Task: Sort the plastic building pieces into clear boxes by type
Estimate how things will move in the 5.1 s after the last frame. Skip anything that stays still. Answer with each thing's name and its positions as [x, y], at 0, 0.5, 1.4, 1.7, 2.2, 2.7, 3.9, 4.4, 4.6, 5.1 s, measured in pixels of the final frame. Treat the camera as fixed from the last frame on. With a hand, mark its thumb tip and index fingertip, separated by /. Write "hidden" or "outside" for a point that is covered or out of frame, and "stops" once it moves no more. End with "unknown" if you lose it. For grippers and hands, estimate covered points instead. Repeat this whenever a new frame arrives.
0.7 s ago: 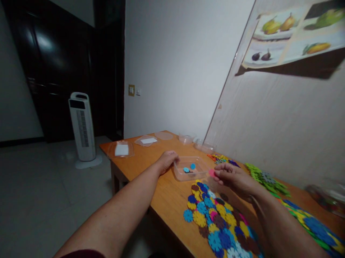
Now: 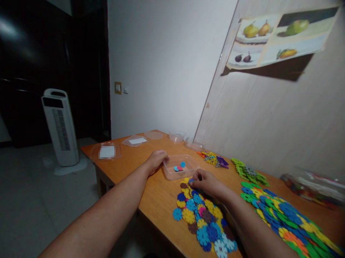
dark blue snowflake disc: hidden [195, 188] [196, 186] [197, 186] [191, 162] hidden hidden hidden hidden hidden
pink snowflake disc: hidden hidden hidden hidden [195, 186] [195, 186] [195, 186] [195, 186] [195, 185] [201, 180]
left hand: [168, 158]/[168, 159] [168, 158]/[168, 160] [169, 154]/[168, 158] [166, 148]/[168, 154] [148, 157]/[158, 155] [151, 157]/[166, 156] unknown

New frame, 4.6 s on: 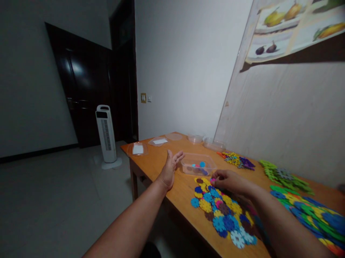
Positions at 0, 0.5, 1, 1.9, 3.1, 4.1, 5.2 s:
pink snowflake disc: [213, 181] [218, 176] [203, 167] stops
left hand: [169, 152]/[184, 152] [185, 168]/[189, 161] [188, 169]/[191, 168] [187, 170]/[191, 169] [200, 175]/[186, 149] [198, 175]/[188, 150] [196, 173]/[189, 153]
right hand: [213, 185]/[215, 183] [219, 174]/[222, 177] [220, 166]/[220, 166] [218, 182]/[217, 182] [218, 191]/[220, 189] [222, 184]/[220, 181] [218, 187]/[222, 184]

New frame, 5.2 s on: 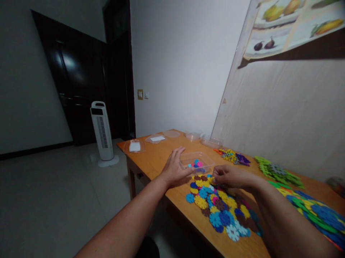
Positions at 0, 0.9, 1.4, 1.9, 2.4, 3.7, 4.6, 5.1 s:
clear rectangular plastic box: [196, 163] [196, 163] [197, 163] [199, 163] [199, 163] [215, 161] [221, 166] [221, 165]
yellow snowflake disc: hidden [211, 179] [215, 164] [207, 160] [212, 161] [212, 161] [212, 161] hidden
left hand: [193, 169]/[186, 150] [186, 164]/[183, 148] [185, 160]/[186, 152] [204, 160]/[206, 158] [187, 154]/[191, 150] [203, 151]/[202, 149] [202, 146]/[203, 152] [202, 166]/[199, 166]
right hand: [215, 183]/[218, 180] [213, 183]/[217, 179] [218, 163]/[223, 166] [210, 160]/[213, 163] [217, 168]/[220, 170] [232, 173]/[234, 173] [243, 192]/[245, 194] [228, 190]/[234, 193]

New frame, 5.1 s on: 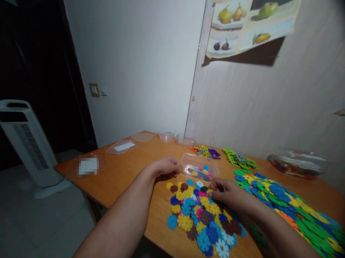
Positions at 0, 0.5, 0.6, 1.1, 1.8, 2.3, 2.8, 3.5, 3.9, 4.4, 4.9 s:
yellow snowflake disc: [210, 193] [200, 168] hidden hidden hidden hidden hidden hidden hidden hidden hidden
brown snowflake disc: hidden hidden hidden [203, 190] [214, 167] hidden hidden hidden hidden hidden hidden
white snowflake disc: [199, 185] [199, 185] [199, 185] [199, 185] [199, 185] [199, 185] [200, 188] [205, 176] hidden hidden hidden
yellow snowflake disc: hidden hidden hidden hidden hidden hidden hidden hidden [206, 198] [205, 191] hidden
left hand: [181, 173]/[178, 174] [181, 178]/[180, 178] [181, 177]/[179, 178] [181, 169]/[179, 170] [180, 166]/[179, 167] stops
right hand: [209, 194]/[215, 195] [217, 170]/[217, 168] [213, 176]/[213, 177] [204, 190]/[207, 194] [216, 167]/[217, 168] [202, 186]/[199, 184] [204, 189]/[205, 190] [206, 178]/[211, 180] [205, 196]/[209, 196] [205, 188]/[209, 191] [216, 207]/[223, 203]

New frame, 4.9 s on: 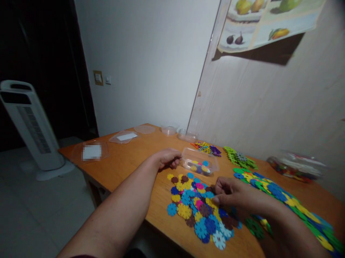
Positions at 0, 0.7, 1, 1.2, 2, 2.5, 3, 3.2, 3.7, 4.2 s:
yellow snowflake disc: [215, 200] [207, 164] hidden hidden hidden hidden hidden hidden hidden hidden
right hand: [215, 199]/[221, 196] [221, 169]/[223, 170] [212, 198]/[213, 194] [211, 196]/[212, 195] [223, 202]/[225, 197] [217, 182]/[219, 193] [220, 187]/[219, 185] [221, 201]/[222, 196] [219, 174]/[218, 172] [213, 193]/[221, 193]

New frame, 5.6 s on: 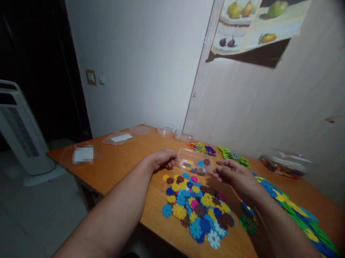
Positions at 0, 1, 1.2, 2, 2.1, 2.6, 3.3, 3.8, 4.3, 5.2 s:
pink snowflake disc: [222, 197] [213, 160] [195, 163] stops
brown snowflake disc: hidden hidden hidden hidden hidden [205, 189] [205, 188] [204, 166] hidden hidden
right hand: [215, 169]/[216, 168] [221, 169]/[223, 169] [217, 182]/[219, 180] [217, 173]/[220, 172] [213, 185]/[216, 183] [212, 184]/[216, 187] [203, 190]/[208, 189] [217, 171]/[220, 173] [216, 195]/[219, 191] [208, 206]/[210, 198]

